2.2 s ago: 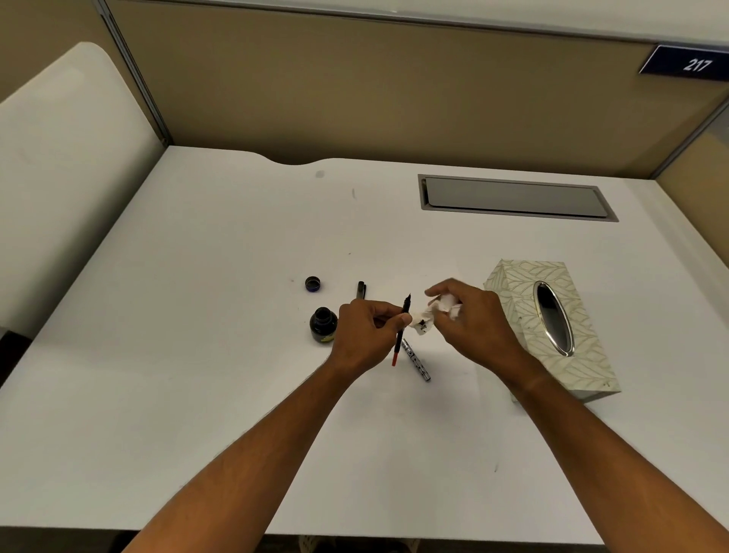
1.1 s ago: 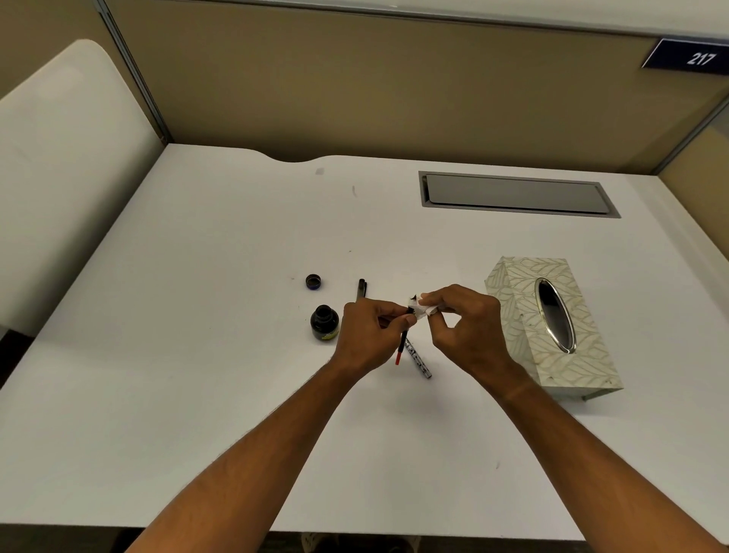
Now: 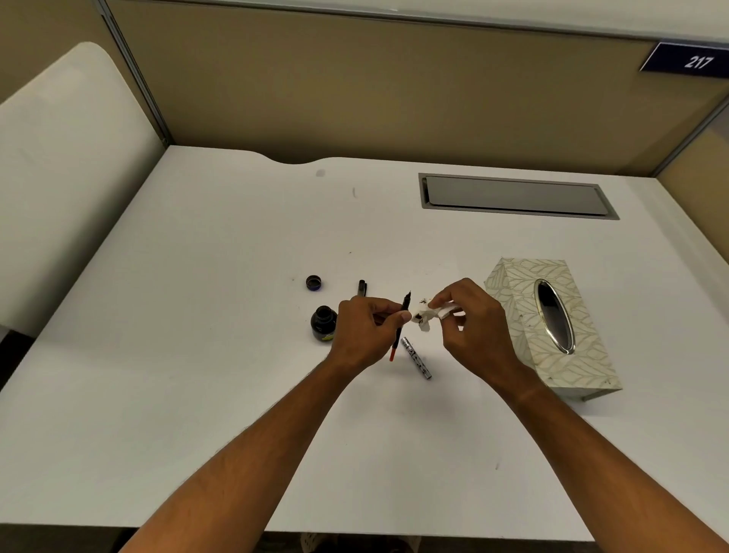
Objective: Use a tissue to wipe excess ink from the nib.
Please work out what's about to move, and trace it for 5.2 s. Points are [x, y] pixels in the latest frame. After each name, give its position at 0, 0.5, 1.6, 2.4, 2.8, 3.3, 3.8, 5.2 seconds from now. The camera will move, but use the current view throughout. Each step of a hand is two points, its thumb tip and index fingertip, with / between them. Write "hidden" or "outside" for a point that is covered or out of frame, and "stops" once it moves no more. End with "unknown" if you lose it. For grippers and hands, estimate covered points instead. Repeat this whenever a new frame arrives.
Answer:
crumpled white tissue: [431, 314] [425, 310] [423, 320] [424, 314] [423, 321] [439, 320] [430, 324] [419, 304]
black pen nib section with red-tipped converter: [400, 326] [403, 313] [405, 311] [409, 330] [405, 329] [396, 325] [397, 325] [404, 310]
right hand: [450, 312]/[435, 307] [429, 307]/[424, 298] [424, 308]/[420, 301] [429, 306]/[445, 307] [428, 310]/[445, 313] [445, 306]/[445, 289] [439, 315]/[434, 311] [414, 305]/[415, 294]

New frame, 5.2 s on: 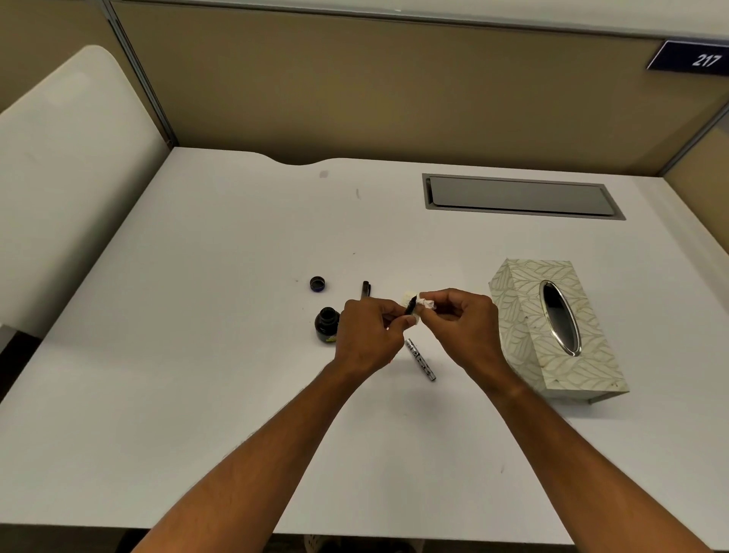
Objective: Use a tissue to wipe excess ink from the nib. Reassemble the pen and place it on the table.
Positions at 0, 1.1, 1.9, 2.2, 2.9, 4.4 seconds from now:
crumpled white tissue: [424, 306] [422, 306] [388, 301] [407, 313] [380, 306] [378, 278]
black pen nib section with red-tipped converter: [409, 311] [402, 328] [421, 334] [421, 343] [402, 330] [402, 302]
patterned silver pen barrel: [421, 360] [421, 360] [421, 360] [421, 360] [420, 352] [422, 345]
left hand: [412, 314]/[406, 310] [413, 315]/[405, 314] [419, 320]/[427, 322] [421, 328]/[428, 331] [397, 315]/[406, 316] [398, 286]/[403, 289]
right hand: [418, 307]/[420, 296] [425, 311]/[425, 301] [415, 318]/[407, 311] [415, 322]/[402, 312] [418, 363]/[426, 368] [416, 346]/[414, 340]

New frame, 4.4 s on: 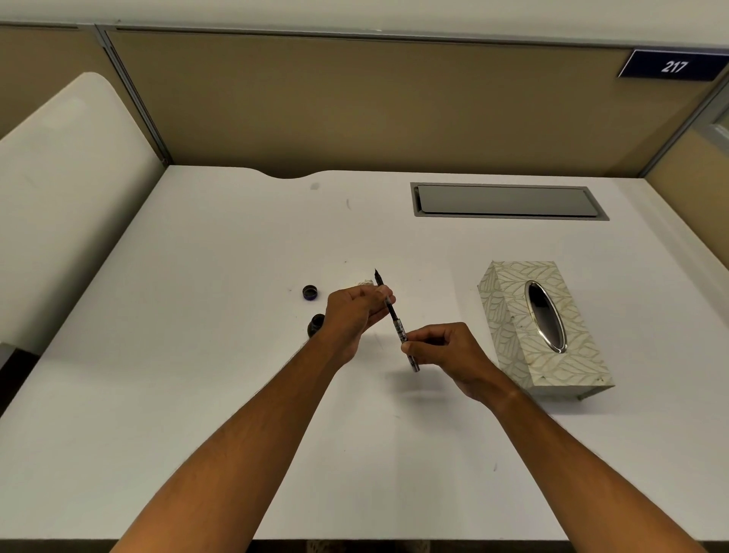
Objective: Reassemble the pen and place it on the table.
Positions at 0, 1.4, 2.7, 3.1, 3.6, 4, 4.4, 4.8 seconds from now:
crumpled white tissue: [366, 284] [373, 305] stops
left hand: [386, 291]/[390, 293] [392, 308]/[396, 311] [395, 309]/[396, 311] [397, 309]/[398, 311] [395, 309]/[395, 310] [397, 311]/[394, 312] [398, 307]/[397, 311] [401, 308]/[401, 312]
right hand: [405, 348]/[403, 343] [403, 330]/[398, 338] [394, 341]/[399, 337] [400, 334]/[397, 336] [395, 336]/[397, 335] stops

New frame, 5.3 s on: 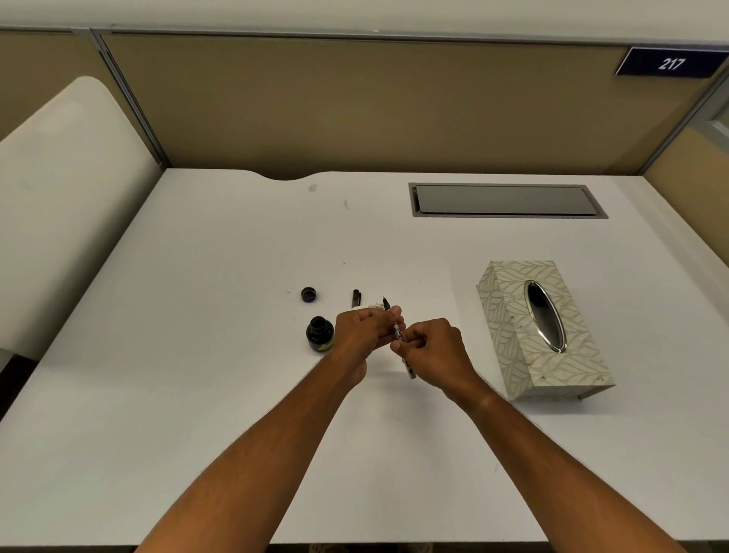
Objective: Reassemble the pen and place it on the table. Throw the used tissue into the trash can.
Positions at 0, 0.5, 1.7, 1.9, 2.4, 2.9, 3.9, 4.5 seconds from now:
crumpled white tissue: [371, 307] [375, 309] [385, 326] [385, 327] [371, 343] [331, 379] outside outside
black pen nib section with red-tipped converter: [392, 318] [394, 321] [424, 343] [423, 343] [423, 343] [423, 343] hidden hidden
patterned silver pen barrel: [403, 350] [402, 358] [430, 366] [431, 381] [431, 381] [431, 381] hidden hidden
left hand: [399, 311]/[399, 319] [401, 316]/[400, 321] [376, 307]/[405, 337] [377, 309]/[405, 340] [395, 353]/[406, 368] [334, 392]/[322, 389] outside outside
right hand: [394, 343]/[402, 353] [394, 347]/[393, 348] [420, 361]/[431, 370] [420, 352]/[432, 354] [385, 344]/[382, 329] [339, 378]/[335, 367] outside outside

